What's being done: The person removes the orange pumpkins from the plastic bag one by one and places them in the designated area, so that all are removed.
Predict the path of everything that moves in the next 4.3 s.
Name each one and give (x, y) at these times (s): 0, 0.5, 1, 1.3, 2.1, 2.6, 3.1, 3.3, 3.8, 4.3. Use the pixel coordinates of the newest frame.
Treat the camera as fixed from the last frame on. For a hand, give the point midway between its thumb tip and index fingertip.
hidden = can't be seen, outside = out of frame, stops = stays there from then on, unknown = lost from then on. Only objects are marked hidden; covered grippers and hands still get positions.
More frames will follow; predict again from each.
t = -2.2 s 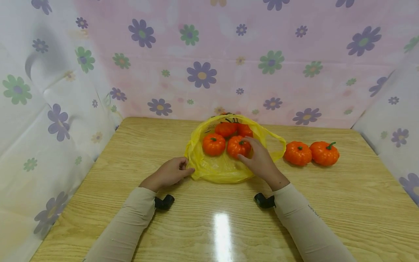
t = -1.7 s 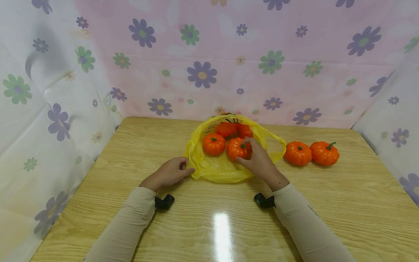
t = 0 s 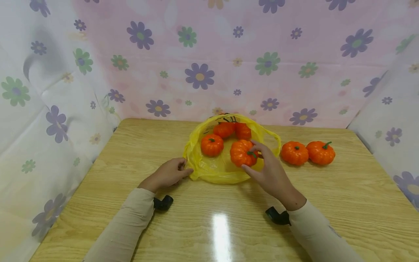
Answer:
orange pumpkin: (244, 154) (262, 158) (278, 162) (285, 162) (293, 168) (295, 166) stops
right hand: (250, 160) (270, 166) (287, 168) (293, 169) (300, 171) (302, 169) (302, 166) (301, 165) (302, 157) (288, 157)

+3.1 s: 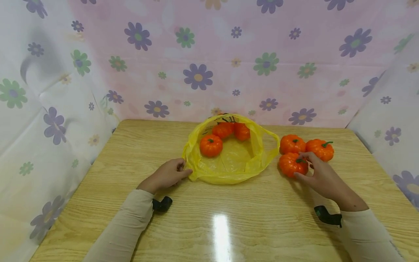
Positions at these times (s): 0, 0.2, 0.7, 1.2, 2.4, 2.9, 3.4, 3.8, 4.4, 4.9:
right hand: (301, 166) (301, 165) (301, 157) (287, 157) (234, 147) (221, 141) (216, 143) (215, 145) (214, 148) (216, 150)

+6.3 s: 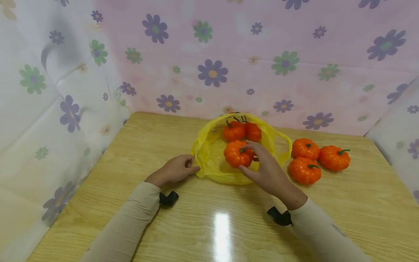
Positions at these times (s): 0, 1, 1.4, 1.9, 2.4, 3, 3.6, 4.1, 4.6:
orange pumpkin: (239, 154) (279, 173) (297, 174) (322, 172) (336, 170) (343, 171) (341, 174) (336, 176) (333, 175)
right hand: (245, 158) (286, 179) (305, 181) (329, 177) (345, 172) (351, 172) (347, 176) (342, 177) (341, 178)

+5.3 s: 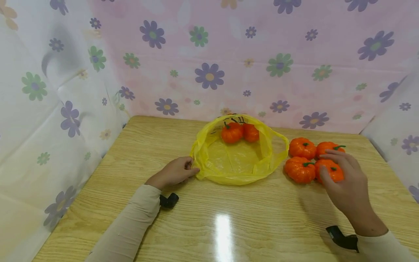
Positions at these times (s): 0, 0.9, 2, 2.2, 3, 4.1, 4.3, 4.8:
orange pumpkin: (232, 133) (232, 133) (233, 138) (230, 142) (229, 144) (225, 148) stops
yellow plastic bag: (234, 154) (234, 154) (234, 156) (232, 158) (229, 160) stops
left hand: (199, 172) (217, 124) (235, 120) (234, 118) (233, 124) (229, 124) (224, 125) (215, 129)
right hand: (326, 162) (263, 161) (259, 156) (254, 155) (234, 145) (230, 150) stops

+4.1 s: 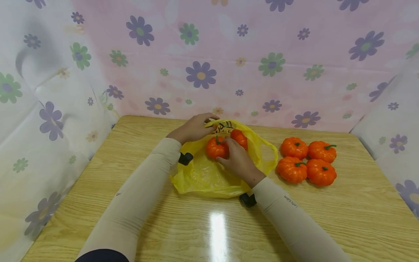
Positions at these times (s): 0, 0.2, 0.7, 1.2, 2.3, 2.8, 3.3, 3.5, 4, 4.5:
orange pumpkin: (217, 148) (218, 149) (217, 150) (217, 152) (243, 169) (259, 182) (279, 186) (283, 188) stops
orange pumpkin: (238, 140) (239, 140) (237, 140) (234, 140) (225, 150) stops
left hand: (222, 124) (217, 125) (207, 130) (205, 128) stops
right hand: (223, 150) (223, 150) (222, 151) (223, 155) (253, 173) (270, 187) (289, 193) (292, 195) stops

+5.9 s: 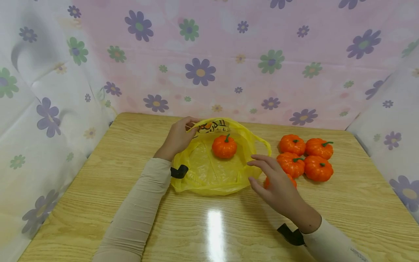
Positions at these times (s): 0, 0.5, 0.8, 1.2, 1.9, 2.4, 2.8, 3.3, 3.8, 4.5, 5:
orange pumpkin: (225, 147) (225, 147) (225, 147) (225, 147) (224, 148) (224, 148) (223, 148) (221, 149) (219, 150) (218, 153) (226, 157)
right hand: (253, 173) (239, 163) (234, 158) (227, 150) (226, 147) (224, 149) (224, 150) (223, 152) (222, 153) (222, 157) (231, 164)

